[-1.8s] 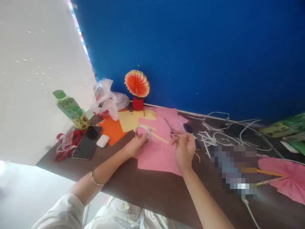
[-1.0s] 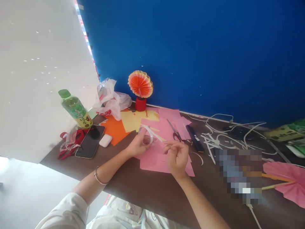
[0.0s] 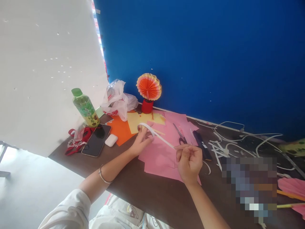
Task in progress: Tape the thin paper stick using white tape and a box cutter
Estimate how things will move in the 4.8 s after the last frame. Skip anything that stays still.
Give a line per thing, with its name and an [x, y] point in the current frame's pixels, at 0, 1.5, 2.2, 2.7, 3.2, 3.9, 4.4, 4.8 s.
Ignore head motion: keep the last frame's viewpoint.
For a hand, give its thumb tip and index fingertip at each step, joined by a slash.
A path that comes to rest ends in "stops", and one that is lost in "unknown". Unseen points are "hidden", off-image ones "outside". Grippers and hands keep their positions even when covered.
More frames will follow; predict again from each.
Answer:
white tape roll: [145, 132] [136, 123] [126, 122] stops
thin yellow paper stick: [163, 139] [163, 139] [163, 139] [163, 139] [163, 139] [163, 139] [159, 149] [162, 145]
strip of white tape: [165, 141] hidden [165, 151] [158, 155] [156, 155] [185, 153] [181, 155] [161, 151]
left hand: [152, 137]/[153, 125] [141, 123]/[143, 124] [167, 152]/[168, 154] [164, 151]/[163, 156] [164, 146]/[165, 155] [154, 132]/[152, 134] [158, 139]/[159, 137] [162, 140]/[160, 136]
right hand: [186, 148]/[185, 149] [165, 157]/[163, 159] [169, 145]/[169, 147] [171, 143]/[170, 147] [167, 150]/[167, 149] [192, 139]/[185, 140] [184, 149]/[181, 148] [162, 147]/[162, 150]

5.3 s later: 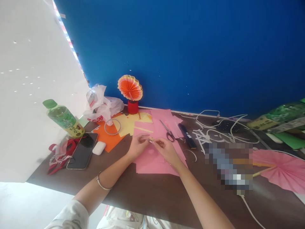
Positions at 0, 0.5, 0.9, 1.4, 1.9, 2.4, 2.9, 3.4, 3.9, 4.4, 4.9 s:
thin yellow paper stick: [154, 144] [156, 145] [156, 146] [156, 146] [159, 148] [160, 151] [158, 150] [158, 149] [153, 142] [149, 139] [149, 138]

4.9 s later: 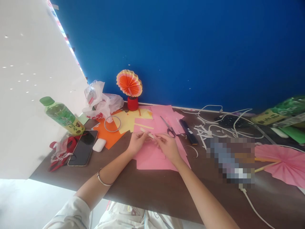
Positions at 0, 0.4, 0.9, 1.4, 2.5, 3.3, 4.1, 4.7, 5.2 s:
white tape roll: [112, 123] [112, 123] [112, 123] [112, 123] [112, 123] [124, 120] [144, 126] [144, 126] [135, 130]
black and yellow box cutter: [188, 132] [188, 132] [188, 132] [188, 132] [188, 132] [188, 132] [194, 122] [167, 125] [166, 126]
left hand: [149, 131]/[151, 135] [153, 135]/[155, 137] [151, 134]/[153, 137] [150, 133]/[152, 137] [150, 132]/[150, 135] [129, 127]/[132, 126] [143, 131]/[141, 124] [143, 130]/[140, 121] [139, 127]/[141, 124]
right hand: [155, 137]/[154, 137] [154, 137]/[154, 140] [153, 138]/[154, 139] [155, 138]/[155, 138] [155, 138]/[154, 141] [173, 133]/[170, 131] [190, 127]/[189, 125] [165, 133]/[167, 127] [164, 133]/[164, 130]

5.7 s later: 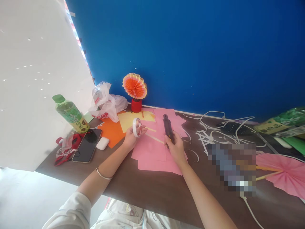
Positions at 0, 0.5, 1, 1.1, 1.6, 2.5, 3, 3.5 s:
white tape roll: [137, 127] [133, 124] [132, 126] [133, 127] [147, 133] [152, 138] [137, 127] [132, 128]
black and yellow box cutter: [169, 128] [168, 129] [168, 129] [167, 130] [165, 131] [166, 129] [163, 130] [151, 138]
left hand: [141, 126]/[141, 124] [138, 127]/[138, 127] [140, 128]/[141, 128] [142, 128]/[143, 130] [156, 139]/[157, 141] [145, 134]/[142, 132] [134, 122]/[136, 125] [131, 120]/[126, 127]
right hand: [166, 136]/[166, 132] [165, 136]/[166, 132] [163, 138]/[166, 131] [161, 139]/[166, 131] [157, 139]/[162, 135] [163, 137]/[164, 133] [162, 138]/[162, 130] [154, 144]/[152, 138]

